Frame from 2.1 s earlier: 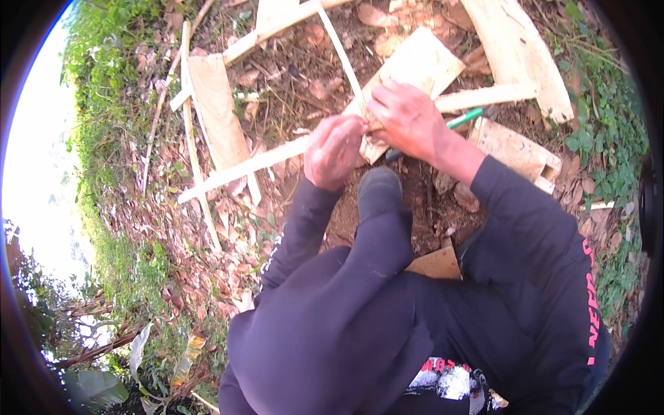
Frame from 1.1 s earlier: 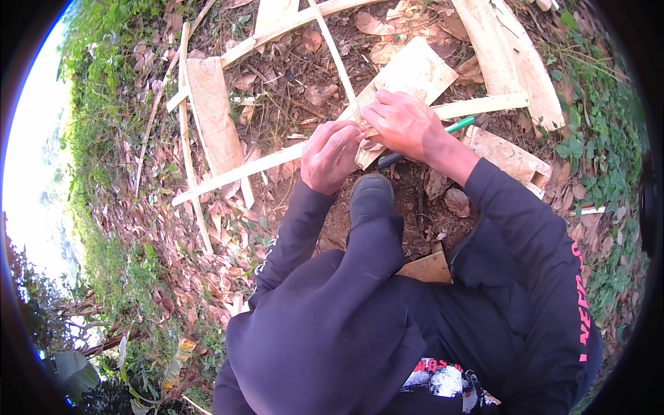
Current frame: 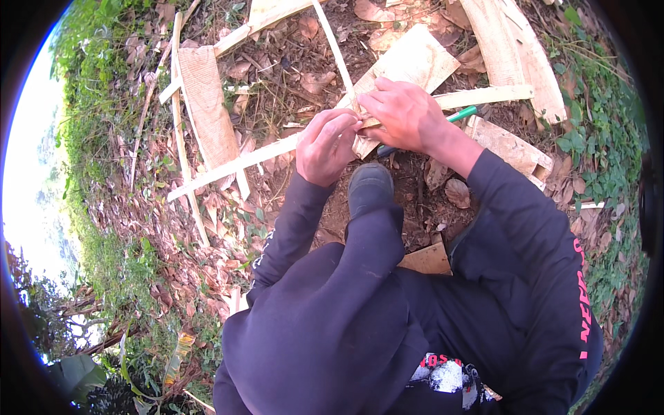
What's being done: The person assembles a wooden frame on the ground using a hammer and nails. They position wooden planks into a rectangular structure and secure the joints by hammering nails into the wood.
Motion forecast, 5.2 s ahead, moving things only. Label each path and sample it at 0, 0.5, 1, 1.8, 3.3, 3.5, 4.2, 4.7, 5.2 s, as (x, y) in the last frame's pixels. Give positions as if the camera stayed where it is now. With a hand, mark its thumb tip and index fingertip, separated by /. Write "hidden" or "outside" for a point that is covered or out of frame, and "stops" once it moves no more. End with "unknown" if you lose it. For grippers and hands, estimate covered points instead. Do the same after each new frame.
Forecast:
green-handled claw hammer: (456, 116) (456, 116) (456, 116) (456, 116) (410, 161) (361, 192) (313, 172) (304, 179) (308, 183)
long thin wooden strip: (293, 142) (289, 139) (291, 142) (340, 129) stops
left hand: (355, 124)/(353, 117) (351, 121)/(349, 115) (354, 124)/(353, 117) (351, 122)/(350, 118) (380, 183)/(380, 164) (321, 220)/(319, 203) (280, 209)/(273, 197) stops
right hand: (369, 131)/(365, 104) (370, 127)/(363, 103) (367, 124)/(363, 100) (372, 110)/(366, 103) (362, 122)/(361, 112) (358, 125)/(359, 115) (372, 122)/(368, 110) (372, 125)/(368, 114) (395, 122)/(381, 100)

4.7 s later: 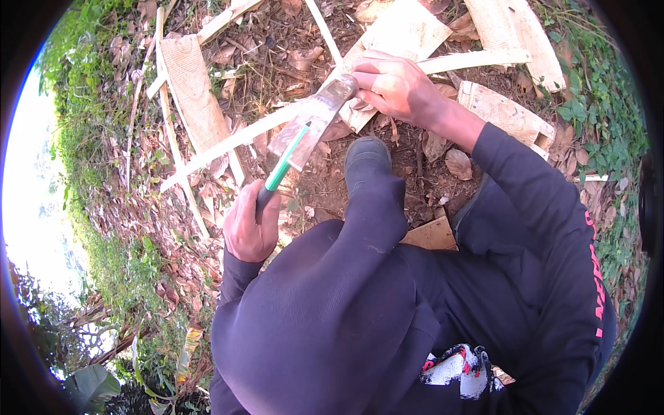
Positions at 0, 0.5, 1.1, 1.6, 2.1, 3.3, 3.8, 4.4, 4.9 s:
green-handled claw hammer: (290, 150) (294, 154) (291, 124) (301, 135) (298, 145) (272, 99) (275, 106) (295, 144) (304, 148)
long thin wooden strip: (290, 111) (290, 111) (346, 91) (358, 87) (363, 85) (345, 90) (328, 98) stops
left hand: (274, 198)/(263, 181) (272, 193)/(266, 178) (267, 176)/(259, 161) (279, 180)/(267, 166) (279, 188)/(266, 172) (257, 176)/(252, 167) (265, 179)/(262, 172) (282, 193)/(271, 178) (288, 196)/(275, 182)
right hand: (362, 95)/(357, 83) (387, 91)/(370, 69) (378, 94)/(370, 66) (386, 92)/(393, 57) (387, 87)/(410, 74) (383, 89)/(384, 58) (357, 99)/(353, 91) (359, 96)/(355, 90) (360, 100)/(360, 90)

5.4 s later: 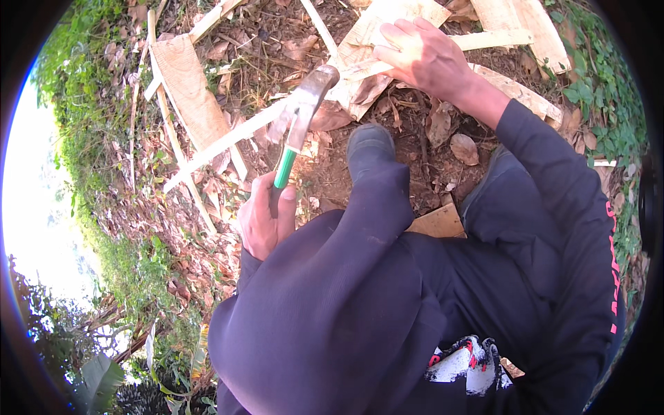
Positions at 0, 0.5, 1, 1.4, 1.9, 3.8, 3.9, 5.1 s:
green-handled claw hammer: (294, 143) (303, 130) (250, 107) (251, 66) (321, 80) (310, 90) (307, 90) (312, 107)
left hand: (288, 190)/(277, 182) (292, 183)/(279, 171) (265, 180)/(264, 181) (248, 147)/(247, 155) (289, 150)/(281, 157) (280, 155)/(279, 154) (279, 155)/(279, 156) (283, 172)/(276, 162)

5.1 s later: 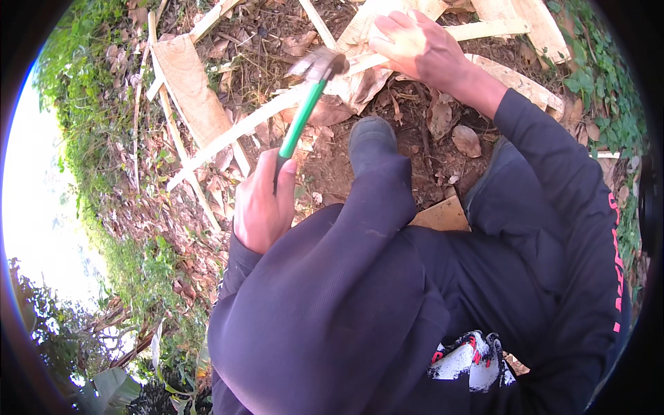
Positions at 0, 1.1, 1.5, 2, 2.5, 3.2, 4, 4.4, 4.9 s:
green-handled claw hammer: (310, 100) (236, 83) (263, 60) (289, 68) (314, 85) (289, 66) (259, 59) (262, 99) (312, 111)
left hand: (282, 164)/(276, 155) (256, 171)/(260, 166) (261, 149)/(268, 149) (270, 142)/(278, 141) (275, 156)/(286, 163) (248, 109)/(265, 125) (237, 134)/(243, 138) (263, 172)/(257, 158) (287, 174)/(279, 162)

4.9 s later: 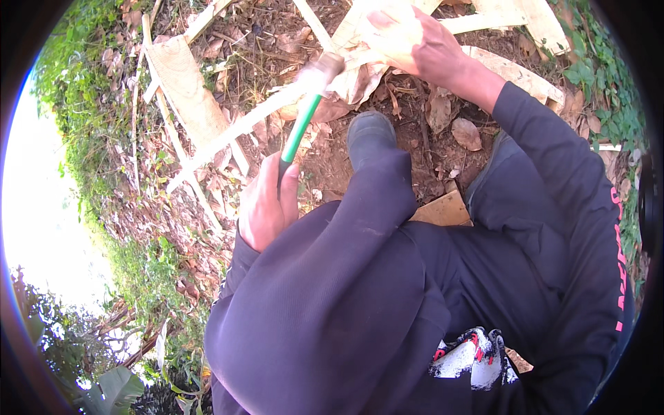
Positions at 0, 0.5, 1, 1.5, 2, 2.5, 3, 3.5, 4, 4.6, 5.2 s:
green-handled claw hammer: (308, 107) (284, 89) (246, 65) (286, 73) (299, 64) (292, 90) (287, 64) (277, 82) (219, 93) (246, 87) (302, 118)
long thin wooden strip: (351, 60) (343, 64) (343, 64) (344, 64) (340, 65) (325, 78) (322, 76) (322, 79) (327, 70) (327, 74) (296, 89)
left hand: (284, 172)/(276, 160) (266, 164)/(263, 157) (251, 149)/(260, 143) (268, 139)/(271, 118) (283, 139)/(280, 117) (279, 152)/(294, 140) (261, 114)/(274, 91) (250, 123)/(265, 117) (264, 141)/(253, 135) (279, 143)/(274, 132) (295, 169)/(279, 144)
right hand: (384, 47)/(369, 30) (382, 53)/(369, 38) (391, 49)/(371, 38) (386, 51)/(372, 37) (390, 46)/(369, 29) (389, 53)/(387, 30) (393, 46)/(385, 36) (388, 56)/(384, 35) (389, 49)/(385, 30) (355, 65)/(343, 41) (354, 68)/(346, 51)

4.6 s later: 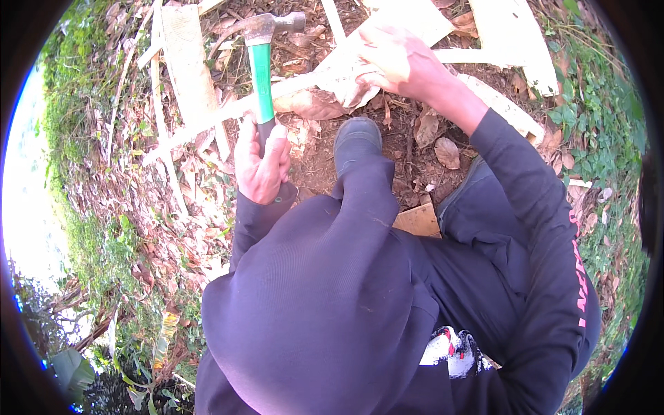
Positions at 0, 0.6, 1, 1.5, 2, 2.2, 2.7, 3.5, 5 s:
green-handled claw hammer: (260, 67) (310, 108) (303, 78) (296, 79) (264, 61) (271, 61) (281, 52) (335, 69) (313, 62)
long thin wooden strip: (337, 74) (303, 81) (338, 71) (340, 69) (332, 73) (332, 70) (337, 60) (349, 62) (353, 63)
left hand: (281, 129)/(276, 118) (294, 156)/(281, 129) (288, 146)/(274, 121) (273, 149)/(263, 123) (259, 132)/(255, 106) (263, 131)/(262, 106) (256, 122)/(254, 95) (288, 133)/(292, 87) (268, 110)/(265, 74)
right hand: (365, 71)/(360, 47) (363, 74)/(360, 57) (358, 74)/(354, 58) (358, 74)/(353, 52) (351, 74)/(346, 43) (369, 69)/(361, 44) (374, 68)/(365, 51) (371, 64)/(362, 47) (381, 63)/(365, 47)

